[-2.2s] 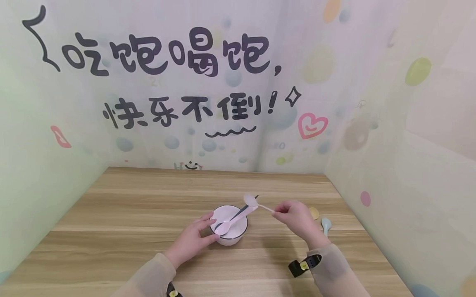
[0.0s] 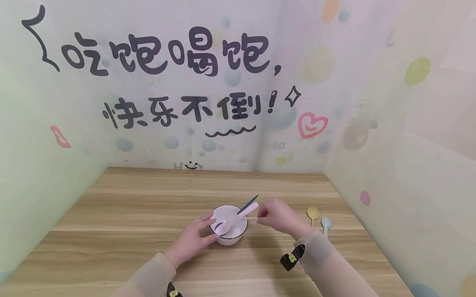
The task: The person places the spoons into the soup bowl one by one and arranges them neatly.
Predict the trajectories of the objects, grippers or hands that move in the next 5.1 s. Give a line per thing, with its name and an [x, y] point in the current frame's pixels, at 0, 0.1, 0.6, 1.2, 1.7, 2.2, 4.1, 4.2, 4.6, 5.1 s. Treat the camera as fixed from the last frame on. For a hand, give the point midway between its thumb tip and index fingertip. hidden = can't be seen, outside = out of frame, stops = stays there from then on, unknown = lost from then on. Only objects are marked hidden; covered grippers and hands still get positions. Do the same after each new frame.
translucent white plastic spoon: [245, 219] [244, 219] [241, 221] [238, 223] [237, 224] [236, 223] [238, 222] stops
right hand: [257, 221] [256, 221] [252, 222] [249, 223] [246, 221] [245, 221] [248, 217] [249, 216] [255, 213] [260, 210]

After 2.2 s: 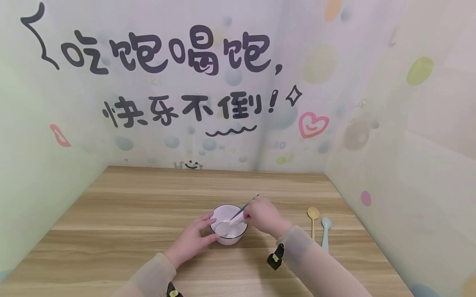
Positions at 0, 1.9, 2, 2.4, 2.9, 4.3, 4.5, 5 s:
right hand: [245, 221] [248, 217] [249, 216] [255, 213] [260, 210] [277, 210] [280, 211] [293, 214]

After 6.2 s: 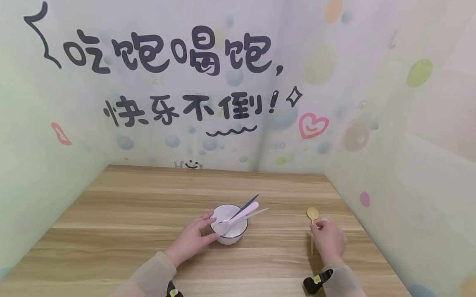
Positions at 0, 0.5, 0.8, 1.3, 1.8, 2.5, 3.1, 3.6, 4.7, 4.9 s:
yellow spoon: [312, 229] [312, 229] [312, 228] [307, 227] [305, 227] [305, 226] [301, 220] [299, 216] [288, 204] [283, 203]
right hand: [313, 225] [311, 229] [310, 232] [308, 231] [307, 232] [306, 231] [302, 226] [299, 221] [289, 209] [285, 209]

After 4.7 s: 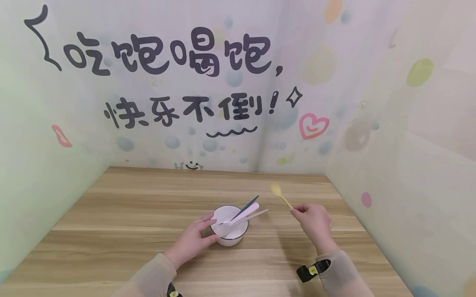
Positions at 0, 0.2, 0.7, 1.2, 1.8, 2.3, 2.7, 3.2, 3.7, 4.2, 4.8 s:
yellow spoon: [289, 205] [283, 204] [269, 206] [261, 210] [256, 212] [252, 215] [249, 218] [245, 222] [243, 223] stops
right hand: [290, 210] [286, 210] [275, 213] [268, 215] [265, 217] [261, 219] [257, 221] [255, 223] [253, 223] [250, 223] [247, 223]

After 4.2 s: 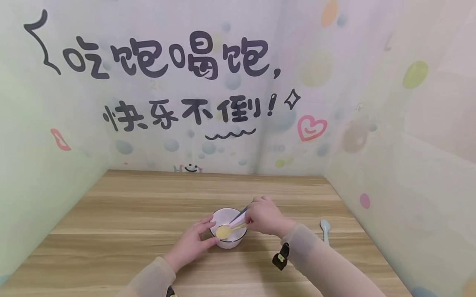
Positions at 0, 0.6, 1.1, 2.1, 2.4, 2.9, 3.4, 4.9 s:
right hand: [249, 225] [246, 225] [245, 225] [246, 224] [246, 223] [247, 220] [259, 213] [302, 217]

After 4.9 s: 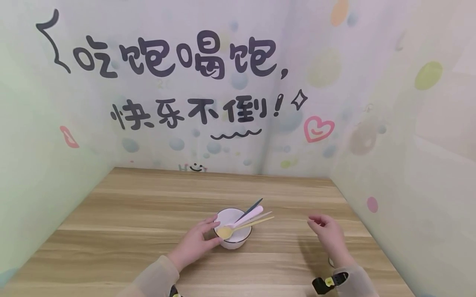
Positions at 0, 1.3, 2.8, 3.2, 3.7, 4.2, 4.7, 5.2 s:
light blue spoon: [331, 244] [332, 242] [313, 236] [313, 236] [320, 235] stops
right hand: [307, 219] [331, 233] [314, 239] [315, 239] [322, 237] stops

